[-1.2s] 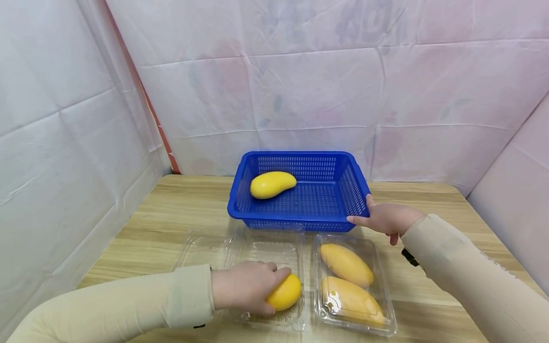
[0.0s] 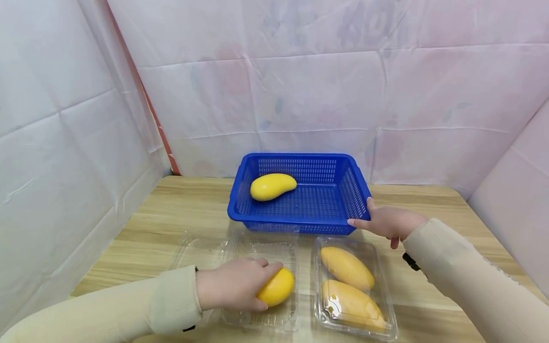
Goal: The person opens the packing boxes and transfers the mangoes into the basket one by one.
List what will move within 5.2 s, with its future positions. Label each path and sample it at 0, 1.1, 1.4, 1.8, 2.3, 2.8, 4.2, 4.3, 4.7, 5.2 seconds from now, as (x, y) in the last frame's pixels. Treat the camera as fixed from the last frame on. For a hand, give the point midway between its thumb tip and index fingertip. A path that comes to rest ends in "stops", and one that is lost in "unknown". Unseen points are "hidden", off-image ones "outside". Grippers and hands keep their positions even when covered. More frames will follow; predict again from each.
orange-yellow mango: (272, 288) (269, 274) (269, 272) (269, 266) (268, 259) (269, 245) (269, 217) (269, 217) (267, 212) (266, 204)
left hand: (282, 291) (281, 276) (282, 274) (280, 268) (279, 260) (281, 246) (280, 219) (279, 217) (279, 213) (277, 204)

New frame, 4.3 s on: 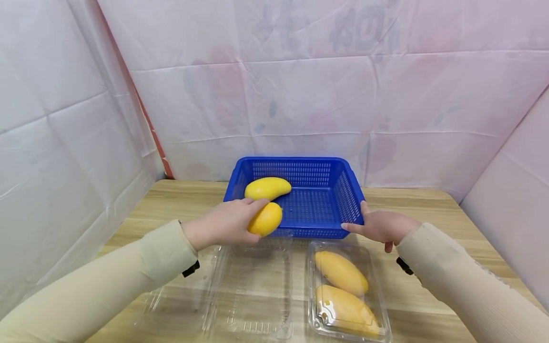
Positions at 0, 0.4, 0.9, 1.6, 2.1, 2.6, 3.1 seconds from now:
orange-yellow mango: (262, 220) (261, 215) (259, 208) (262, 196) (268, 196) stops
left hand: (273, 221) (272, 216) (270, 207) (274, 196) (280, 197) (284, 195) (284, 196)

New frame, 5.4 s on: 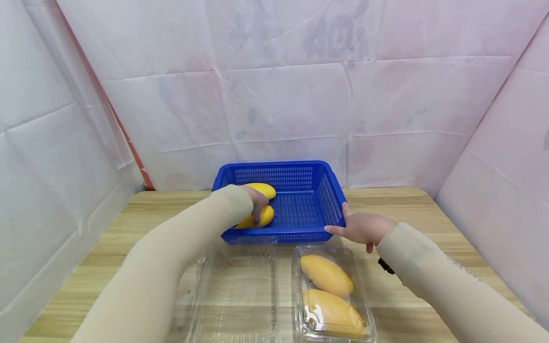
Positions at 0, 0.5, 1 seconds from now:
left hand: (258, 214) (259, 215) (282, 205)

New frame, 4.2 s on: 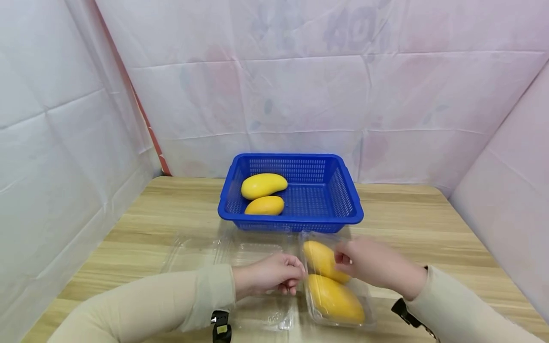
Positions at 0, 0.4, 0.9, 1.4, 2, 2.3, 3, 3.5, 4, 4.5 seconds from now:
clear plastic clamshell box: (336, 281) (327, 279) (325, 278) (323, 275) (322, 274) (322, 275) (322, 274) (323, 275) stops
left hand: (314, 282) (310, 281) (307, 279) (305, 282) (306, 309) (309, 311) (307, 315) (307, 315) (307, 317) (303, 295)
right hand: (346, 273) (327, 320) (320, 322) (322, 316) (318, 311) (317, 312) (318, 315) (316, 316) (320, 317) (323, 320)

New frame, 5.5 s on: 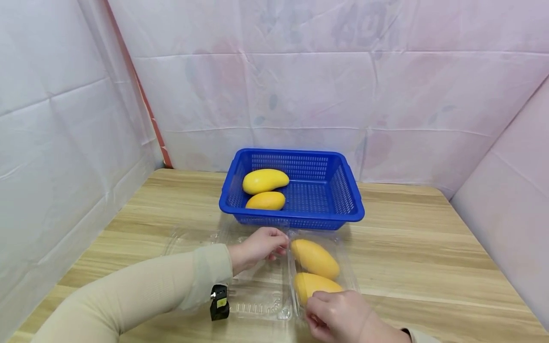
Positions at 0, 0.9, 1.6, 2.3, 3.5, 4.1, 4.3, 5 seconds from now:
right hand: (322, 325) (301, 239) (304, 239) (304, 238) (301, 237) (305, 238) (306, 237) (344, 216)

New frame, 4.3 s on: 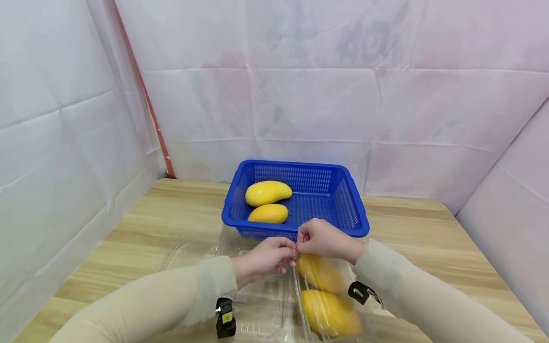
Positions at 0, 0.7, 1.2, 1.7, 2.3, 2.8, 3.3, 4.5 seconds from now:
clear plastic clamshell box: (330, 293) (333, 291) stops
left hand: (306, 256) (305, 256) (301, 251) (300, 253) (299, 254) (264, 212) (243, 208) (244, 209)
right hand: (310, 251) (348, 230) (398, 228) (420, 242) (414, 270) (411, 275) (407, 276) (330, 274)

